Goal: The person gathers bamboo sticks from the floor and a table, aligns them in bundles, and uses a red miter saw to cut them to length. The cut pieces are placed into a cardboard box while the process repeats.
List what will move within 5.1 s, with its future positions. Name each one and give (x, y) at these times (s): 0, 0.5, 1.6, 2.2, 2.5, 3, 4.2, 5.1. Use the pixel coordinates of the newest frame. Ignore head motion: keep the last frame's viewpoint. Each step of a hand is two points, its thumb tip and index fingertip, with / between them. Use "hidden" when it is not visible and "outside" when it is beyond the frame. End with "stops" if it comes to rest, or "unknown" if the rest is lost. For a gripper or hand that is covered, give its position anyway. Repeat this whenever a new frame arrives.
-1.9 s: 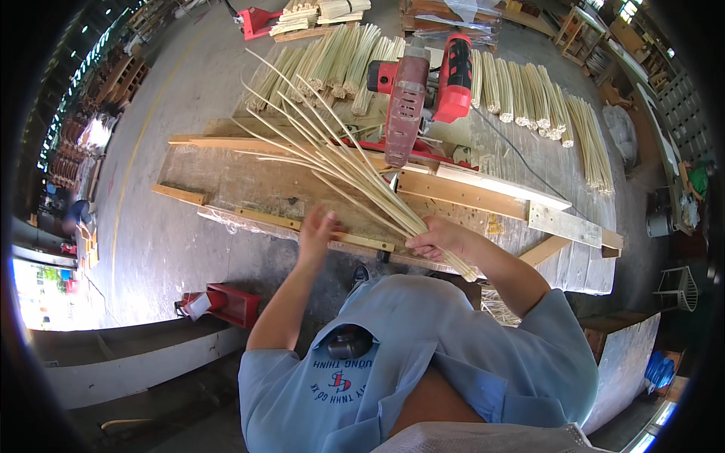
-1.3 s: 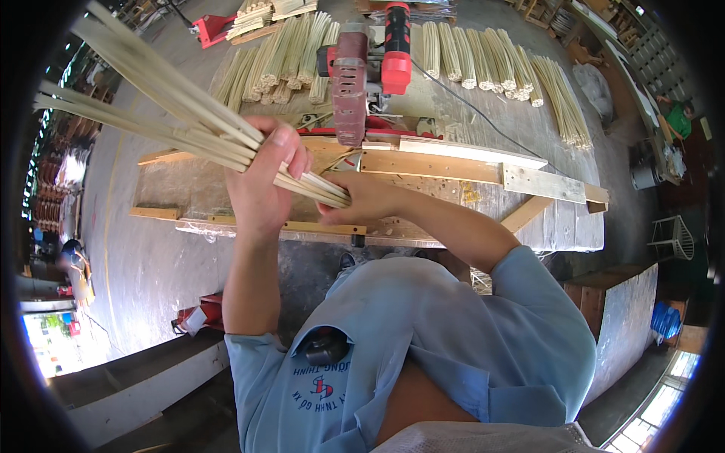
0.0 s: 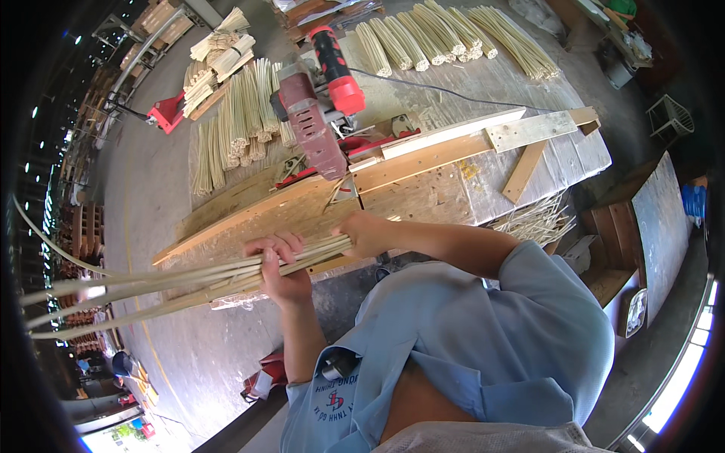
bundle of long bamboo sticks: (258, 268) (301, 249) (359, 185) (361, 175) (362, 176) (367, 187) (322, 195) (348, 185)
left hand: (268, 247)/(266, 234) (344, 252)/(334, 236) (349, 197)/(340, 191) (356, 185)/(350, 179) (357, 184)/(352, 179) (360, 182)/(357, 174) (345, 195)/(341, 181) (343, 192)/(334, 173)
right hand: (344, 251)/(340, 242) (391, 231)/(391, 226) (409, 184)/(412, 144) (407, 176)/(412, 132) (376, 187)/(375, 159) (380, 186)/(364, 158) (380, 181)/(377, 157) (362, 188)/(351, 165)

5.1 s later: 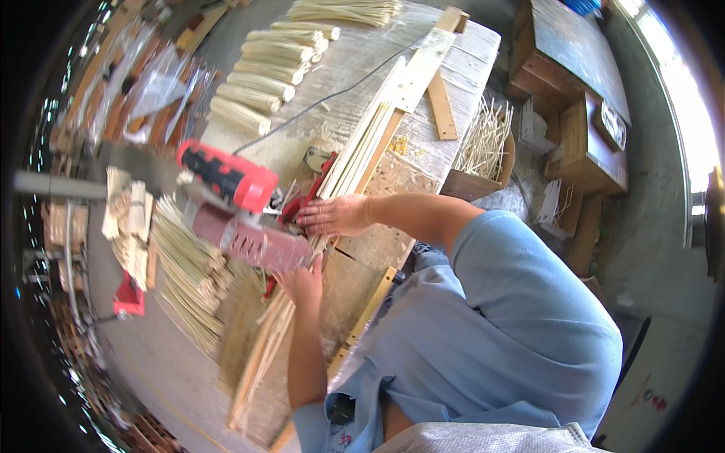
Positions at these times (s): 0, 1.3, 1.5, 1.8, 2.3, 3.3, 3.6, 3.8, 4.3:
bundle of long bamboo sticks: (315, 249) (311, 221) (312, 255) (298, 279) (305, 263) (304, 263) (308, 257) (308, 259) (302, 271)
left hand: (316, 257)/(295, 249) (386, 131)/(383, 126) (389, 139)/(384, 135) (394, 163)/(387, 154) (305, 268)/(295, 266) (303, 263)/(293, 262) (301, 263)/(287, 254) (300, 267)/(286, 254) (306, 257)/(288, 262)
right hand: (327, 241)/(302, 232) (317, 235)/(291, 218) (334, 249)/(304, 243) (329, 234)/(307, 232) (336, 224)/(325, 219) (330, 229)/(311, 225) stops

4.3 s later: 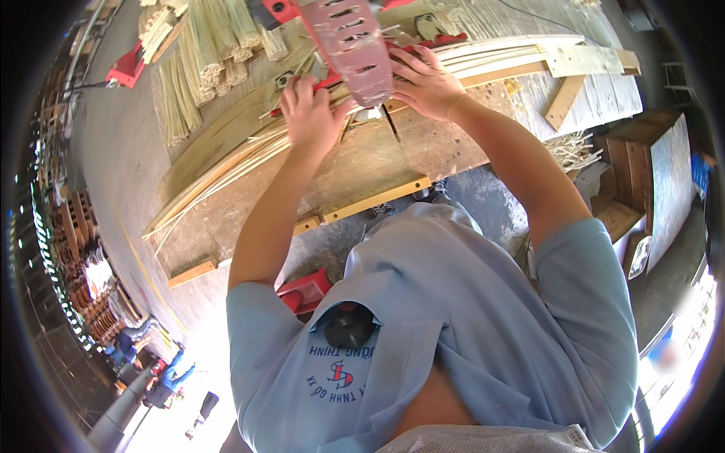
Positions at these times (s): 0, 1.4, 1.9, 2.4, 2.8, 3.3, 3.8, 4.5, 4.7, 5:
bundle of long bamboo sticks: (334, 113) (337, 113) (346, 113) (346, 115) (351, 108) (351, 106) (351, 112) (318, 117) (311, 118) (310, 119)
red miter saw: (346, 28) (346, 28) (346, 28) (346, 28) (346, 28) (346, 28) (346, 28) (332, 8) (322, 10) (320, 24)
left hand: (350, 102)/(327, 94) (352, 113)/(333, 91) (342, 118)/(343, 109) (344, 119)/(342, 110) (341, 118)/(338, 110) (338, 117)/(337, 108) (340, 120)/(341, 110) (357, 114)/(357, 106) stops
right hand: (393, 96)/(376, 78) (392, 97)/(375, 78) (388, 97)/(373, 79) (390, 99)/(374, 77) (389, 98)/(381, 74) (396, 98)/(389, 93) (397, 97)/(391, 89) outside outside outside

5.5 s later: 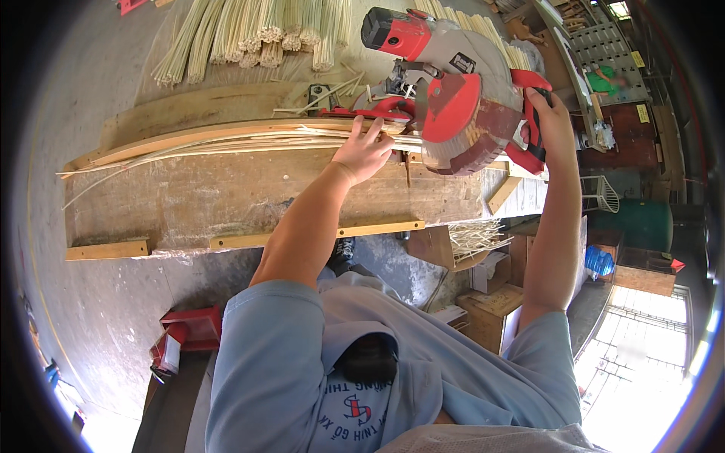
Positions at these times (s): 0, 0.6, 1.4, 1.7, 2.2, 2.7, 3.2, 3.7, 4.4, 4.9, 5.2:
bundle of long bamboo sticks: (323, 137) (321, 137) (320, 141) (320, 137) (320, 138) (322, 137) (320, 137) (317, 138) (317, 139) (311, 139) (300, 141)
red miter saw: (462, 95) (458, 100) (456, 105) (456, 103) (455, 104) (455, 106) (453, 108) (453, 110) (451, 112) (449, 114) (447, 118)
right hand: (529, 89)/(528, 99) (528, 105)/(525, 109) (527, 115)/(523, 120) (526, 115)/(523, 121) (524, 117)/(522, 121) (523, 120)/(521, 124) (522, 123)/(520, 128) (521, 128)/(518, 132) (517, 135)/(515, 141) (514, 140)/(513, 143) (511, 146)/(510, 149)

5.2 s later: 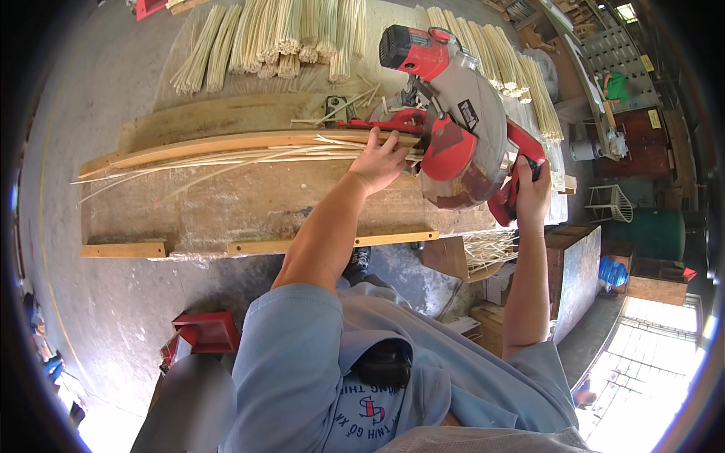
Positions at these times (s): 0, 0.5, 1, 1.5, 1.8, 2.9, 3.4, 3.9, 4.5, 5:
bundle of long bamboo sticks: (317, 152) (284, 155) (273, 155) (284, 155) (268, 160) (237, 164) (241, 168) (254, 180) (373, 209) (534, 192)
red miter saw: (460, 130) (470, 110) (481, 82) stops
bunch of cut bamboo pieces: hidden (501, 173) (501, 173) (464, 171) (479, 226) hidden hidden hidden hidden hidden
left hand: (394, 168)/(397, 161) (391, 164)/(391, 159) (387, 160)/(387, 155) (385, 162)/(391, 152) (377, 172)/(382, 155) (279, 195)/(279, 198) (280, 202)/(285, 200) (263, 195)/(282, 187) (559, 260)/(549, 267) (626, 241)/(614, 243)
right hand: (522, 157)/(522, 159) (535, 105)/(532, 113) (557, 78)/(545, 83) (492, 182)/(494, 168) (490, 225)/(495, 210) (372, 164)/(368, 153) (374, 178)/(371, 151) (373, 207)/(375, 190) (480, 265)/(484, 255) (506, 270)/(503, 270)

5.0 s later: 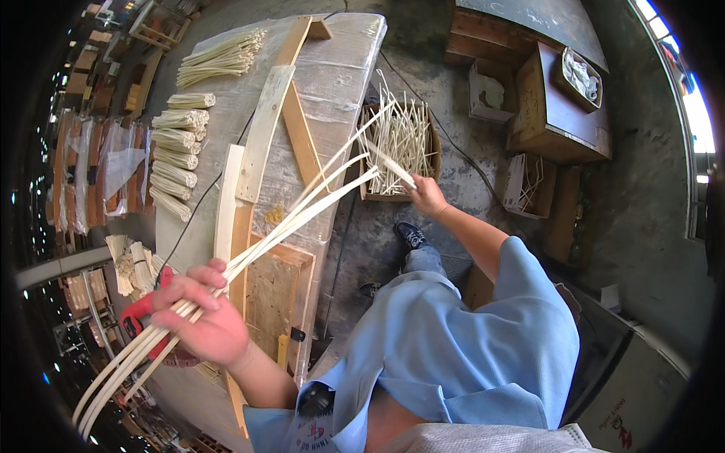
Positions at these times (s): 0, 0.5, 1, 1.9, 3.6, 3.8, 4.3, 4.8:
bundle of long bamboo sticks: (221, 281) (241, 245) (251, 386) (261, 425) (250, 327) (254, 332) (244, 317) (258, 307)
few short bamboo offcuts: (391, 165) (394, 143) hidden hidden hidden hidden hidden hidden
left hand: (154, 327)/(182, 290) (251, 204)/(281, 184) (207, 377)/(233, 342) (221, 428)/(225, 419) (241, 365)/(243, 368) (241, 356)/(244, 359) (234, 337)/(237, 341) (239, 333)/(243, 332)
right hand: (405, 185)/(407, 184) (396, 151)/(414, 146) (324, 280)/(319, 275) (259, 382)/(259, 379) (240, 278)/(226, 264) (247, 267)/(237, 248) (247, 250)/(236, 227) (249, 245)/(241, 216)

